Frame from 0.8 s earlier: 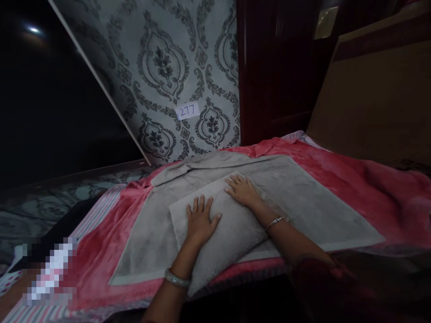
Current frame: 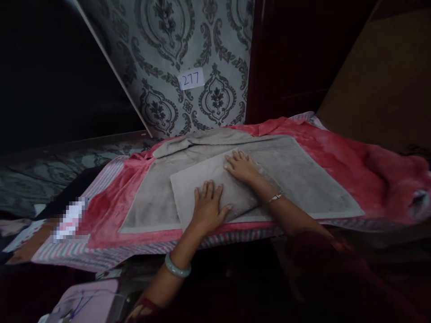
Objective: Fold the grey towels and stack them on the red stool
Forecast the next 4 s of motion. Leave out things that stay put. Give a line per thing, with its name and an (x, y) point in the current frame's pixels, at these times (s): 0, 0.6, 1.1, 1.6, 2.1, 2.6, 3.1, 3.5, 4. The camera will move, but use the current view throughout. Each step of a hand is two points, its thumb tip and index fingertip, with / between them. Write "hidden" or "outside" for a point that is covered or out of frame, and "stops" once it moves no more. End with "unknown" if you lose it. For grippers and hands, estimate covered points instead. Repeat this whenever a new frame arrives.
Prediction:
small folded grey towel: (222, 187) (222, 187) (222, 187) (218, 192) (217, 191) (211, 186) (212, 192) (208, 189) (205, 189)
left hand: (227, 204)/(219, 185) (200, 214)/(194, 198) (183, 198)/(177, 187) (176, 183)/(167, 177) (184, 186)/(183, 184) (180, 184)/(177, 179) (191, 197)/(189, 193) stops
right hand: (225, 166)/(226, 157) (228, 177)/(228, 165) (229, 175)/(229, 163) (254, 163)/(256, 158) (247, 160)/(249, 161) (242, 139)/(242, 141) (228, 151)/(229, 144) (222, 159)/(224, 151) (237, 199)/(241, 183)

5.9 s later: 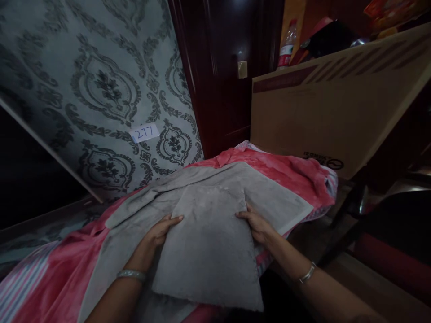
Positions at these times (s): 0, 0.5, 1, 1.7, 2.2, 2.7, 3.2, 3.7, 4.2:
small folded grey towel: (210, 237) (206, 225) (215, 235) stops
left hand: (182, 216)/(179, 211) (180, 222)/(179, 222) (186, 250)/(186, 240) (217, 210)/(217, 197) (210, 194)/(208, 187) (215, 207)/(217, 193) (216, 211)/(216, 199) (211, 251)/(206, 229) unknown
right hand: (237, 215)/(232, 198) (228, 202)/(223, 197) (243, 221)/(232, 208) (207, 267)/(194, 245) (207, 265)/(193, 242) (205, 262)/(193, 242) outside/(211, 300) (229, 247)/(218, 228) (239, 220)/(238, 204)

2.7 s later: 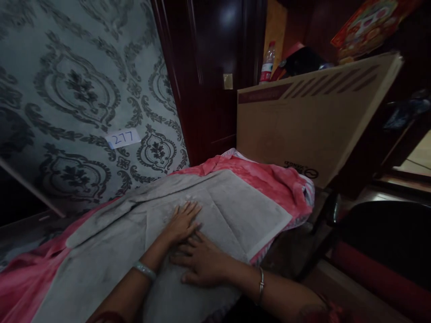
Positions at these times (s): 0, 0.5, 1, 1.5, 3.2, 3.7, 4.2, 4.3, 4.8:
small folded grey towel: (192, 249) (192, 249) (192, 249) (194, 250) (193, 268) (186, 248) (254, 231) (289, 228) outside
left hand: (197, 220)/(200, 205) (198, 225)/(199, 210) (189, 272)/(185, 245) unknown
right hand: (179, 287)/(169, 262) outside (208, 265)/(199, 243) (221, 234)/(221, 216) (253, 241)/(234, 240) (218, 230)/(209, 217) (310, 235)/(292, 210) (393, 240)/(356, 203) unknown

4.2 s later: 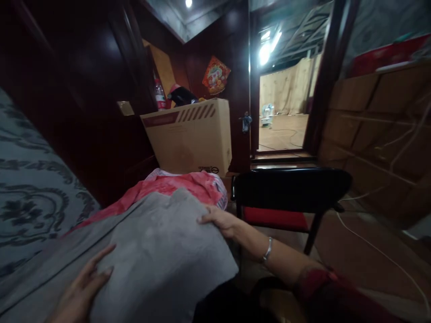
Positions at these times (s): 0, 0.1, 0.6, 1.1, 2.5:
small folded grey towel: (162, 251) (187, 230) (289, 174) stops
right hand: (200, 226)/(192, 213) (226, 206)/(216, 192) (319, 162)/(315, 148) (325, 167)/(321, 156) (302, 180)/(297, 160)

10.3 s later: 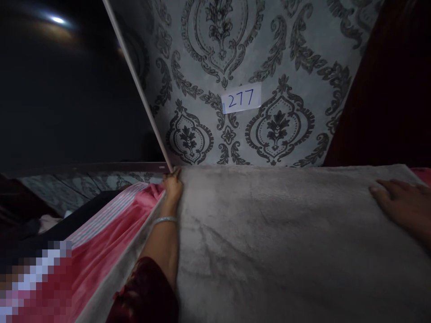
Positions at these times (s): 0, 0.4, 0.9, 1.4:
large grey towel: (283, 247) (282, 247) (271, 239) (266, 237)
left hand: (178, 182)/(181, 171) (198, 178)/(200, 173) (215, 184)/(215, 175) (216, 183)/(215, 174)
right hand: (371, 185)/(376, 179) (368, 181)/(373, 175) (403, 182)/(415, 177) unknown

